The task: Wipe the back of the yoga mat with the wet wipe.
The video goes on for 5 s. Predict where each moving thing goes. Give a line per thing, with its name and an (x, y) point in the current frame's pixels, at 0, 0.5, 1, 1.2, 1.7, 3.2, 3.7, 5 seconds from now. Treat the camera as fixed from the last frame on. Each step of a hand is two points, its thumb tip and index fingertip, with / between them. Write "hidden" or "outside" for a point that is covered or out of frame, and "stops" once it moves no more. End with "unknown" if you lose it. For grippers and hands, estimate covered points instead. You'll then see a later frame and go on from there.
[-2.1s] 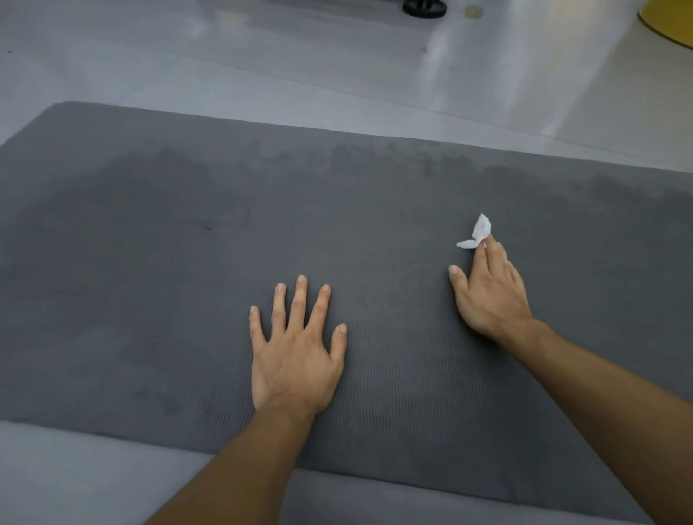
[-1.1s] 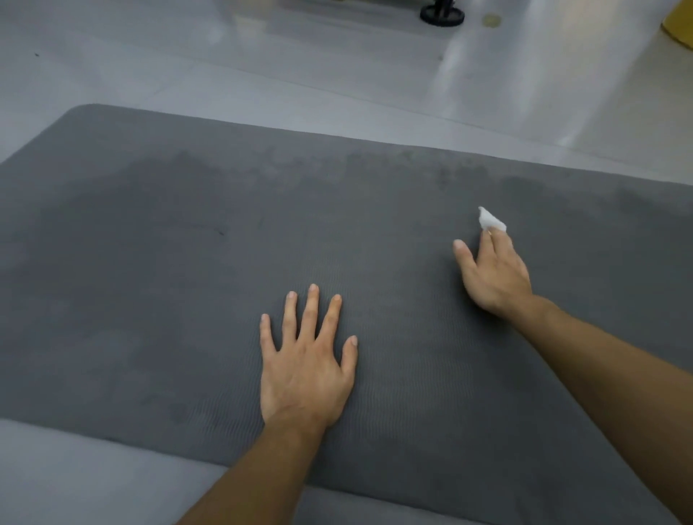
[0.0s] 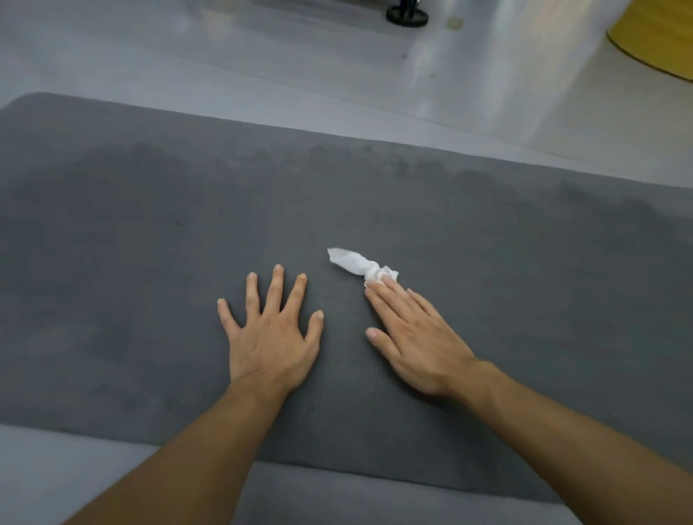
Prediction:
white wet wipe: (366, 267) (454, 270) (365, 358) (371, 346) (302, 343) (220, 315) (236, 352) (243, 344)
left hand: (316, 309)/(298, 271) (320, 310)/(303, 271) (354, 356)/(358, 317) (354, 341)/(362, 337) (272, 311)/(257, 306) (227, 291)/(224, 282) (239, 414)/(252, 367) (238, 414)/(244, 348)
right hand: (371, 328)/(371, 285) (422, 325)/(438, 288) (378, 362)/(363, 353) (389, 341)/(389, 321) (368, 339)/(358, 330) (345, 342)/(337, 342) (273, 317)/(280, 278) (275, 307)/(287, 273)

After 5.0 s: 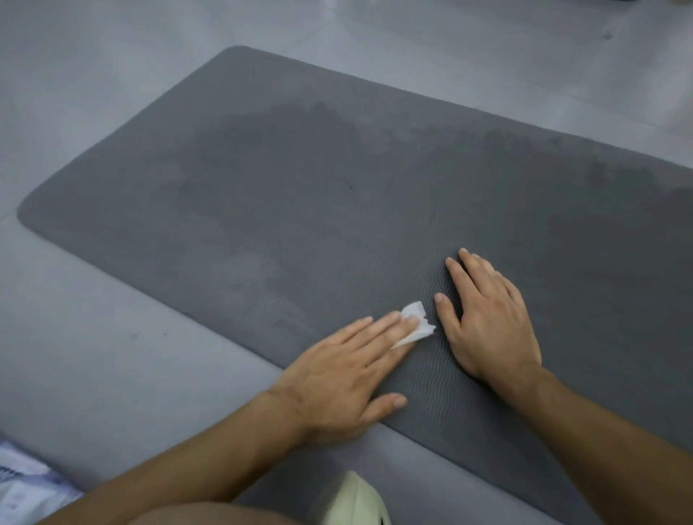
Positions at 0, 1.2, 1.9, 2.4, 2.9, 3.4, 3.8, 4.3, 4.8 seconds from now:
white wet wipe: (414, 324) (248, 254) (233, 262) (261, 263) (163, 210) (271, 290) (165, 203) (281, 299) (179, 209)
left hand: (401, 391)/(412, 327) (244, 294)/(245, 249) (226, 308)/(234, 260) (267, 323)/(268, 266) (167, 244)/(168, 210) (270, 353)/(274, 295) (181, 234)/(164, 207) (279, 363)/(283, 306) (196, 245)/(185, 210)
right hand: (443, 294)/(455, 261) (337, 282)/(341, 252) stops

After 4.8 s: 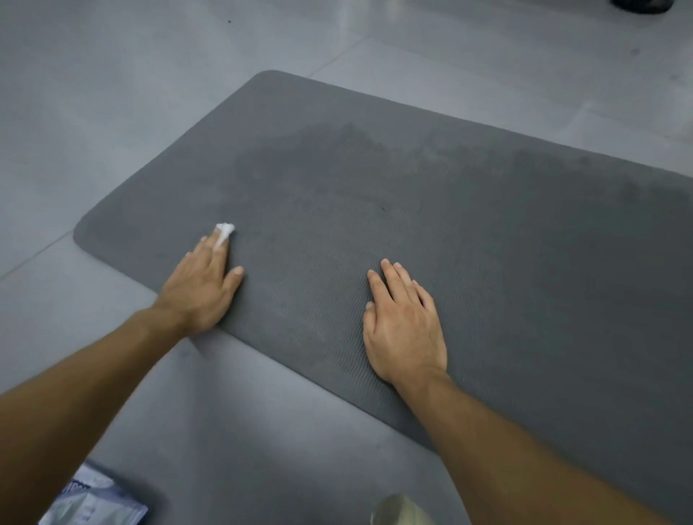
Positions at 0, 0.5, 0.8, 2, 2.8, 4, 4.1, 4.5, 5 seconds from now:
white wet wipe: (223, 233) (327, 319) (232, 231) (331, 304) (316, 276) (366, 270) (372, 277) (392, 283) (376, 277)
left hand: (239, 267)/(227, 232) (311, 371)/(327, 319) (238, 260)/(228, 235) (327, 356)/(335, 303) (312, 322)/(318, 273) (368, 316)/(370, 264) (372, 324)/(375, 271) (386, 329)/(394, 279) (378, 318)/(381, 271)
right hand: (374, 303)/(377, 272) (376, 302)/(377, 272) (374, 303)/(376, 273) (376, 303)/(377, 271) (376, 302)/(377, 272) (385, 308)/(390, 271) (394, 321)/(400, 281) (404, 327)/(409, 286) (387, 321)/(387, 281)

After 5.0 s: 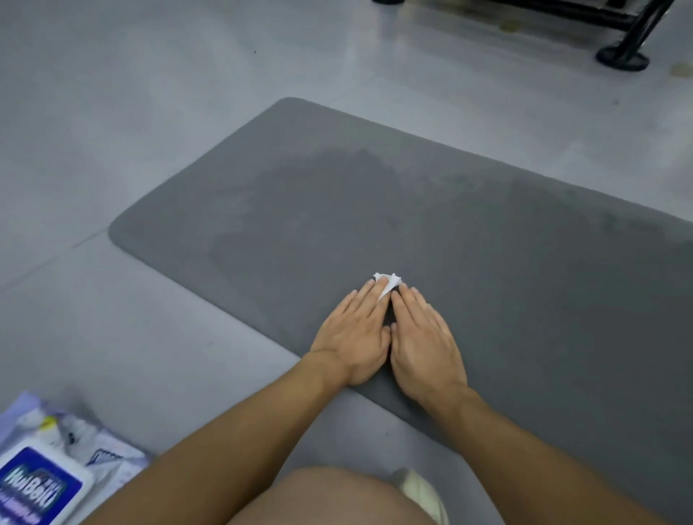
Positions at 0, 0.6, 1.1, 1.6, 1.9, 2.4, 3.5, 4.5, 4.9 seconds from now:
white wet wipe: (388, 283) (335, 259) (334, 293) (253, 243) (296, 260) (313, 287) (319, 220) (372, 310) (369, 317)
left hand: (388, 319)/(392, 277) (333, 293)/(332, 258) (327, 342)/(336, 295) (253, 272)/(248, 247) (296, 300)/(300, 259) (299, 324)/(304, 288) (320, 240)/(320, 213) (374, 357)/(380, 300) (361, 388)/(377, 307)
right hand: (396, 322)/(397, 287) (382, 319)/(384, 292) (381, 319)/(384, 291) (383, 320)/(385, 292) (382, 320)/(384, 291) (382, 319)/(383, 290) (390, 314)/(403, 286) (386, 349)/(399, 301) (388, 422)/(406, 334)

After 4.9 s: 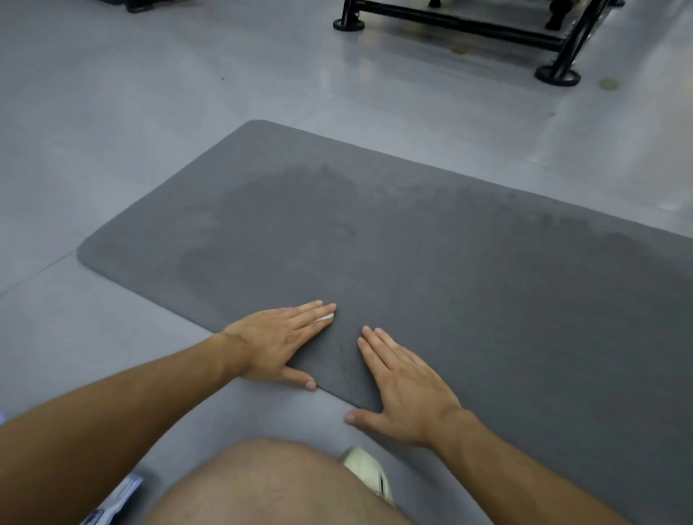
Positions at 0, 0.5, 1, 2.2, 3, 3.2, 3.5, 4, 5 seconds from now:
white wet wipe: (326, 317) (308, 316) (304, 334) (300, 285) (383, 235) (336, 239) (347, 193) (396, 228) (394, 201)
gray yoga mat: (446, 319) (449, 311) (445, 323) (421, 322) stops
left hand: (320, 383)/(334, 308) (284, 347)/(314, 309) (271, 361)/(304, 337) (308, 300)/(302, 265) (383, 253)/(391, 230) (337, 246)/(340, 223) (358, 209)/(348, 190) (398, 248)/(403, 225) (440, 263)/(453, 240)
right hand: (343, 410)/(359, 330) (382, 387)/(361, 352) (401, 424)/(377, 405) (381, 309)/(384, 276) (377, 271)/(391, 244) (376, 269)/(391, 241) (378, 269)/(396, 241) (394, 263)/(420, 241) (444, 273)/(474, 248)

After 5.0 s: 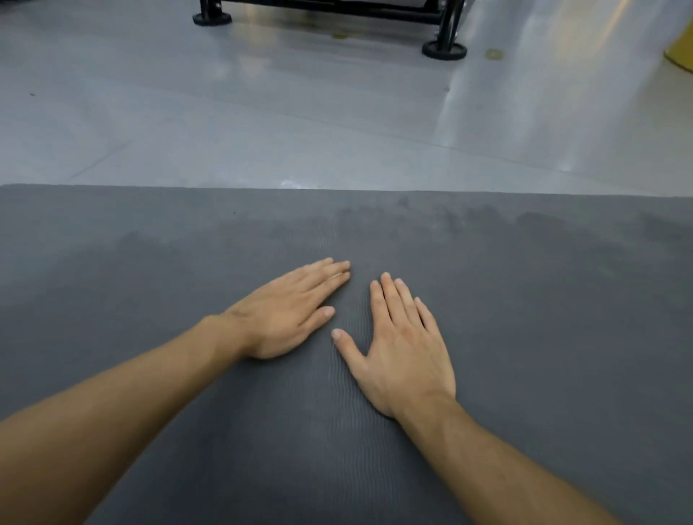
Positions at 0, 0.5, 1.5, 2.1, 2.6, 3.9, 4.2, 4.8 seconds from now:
white wet wipe: (268, 224) (269, 208) (141, 231) (258, 209) (41, 250) (198, 269) (57, 289) (134, 319)
left hand: (336, 307)/(350, 267) (280, 221)/(258, 200) (186, 245)/(163, 230) (287, 229)/(271, 210) (96, 265)/(67, 259) (237, 307)/(215, 262) (74, 317)/(54, 290) (172, 372)/(166, 311)
right hand: (340, 326)/(378, 274) (341, 325)/(379, 273) (338, 325)/(377, 274) (337, 326)/(375, 275) (336, 327)/(374, 278) (332, 329)/(372, 282) (337, 327)/(374, 278) (280, 352)/(323, 305)

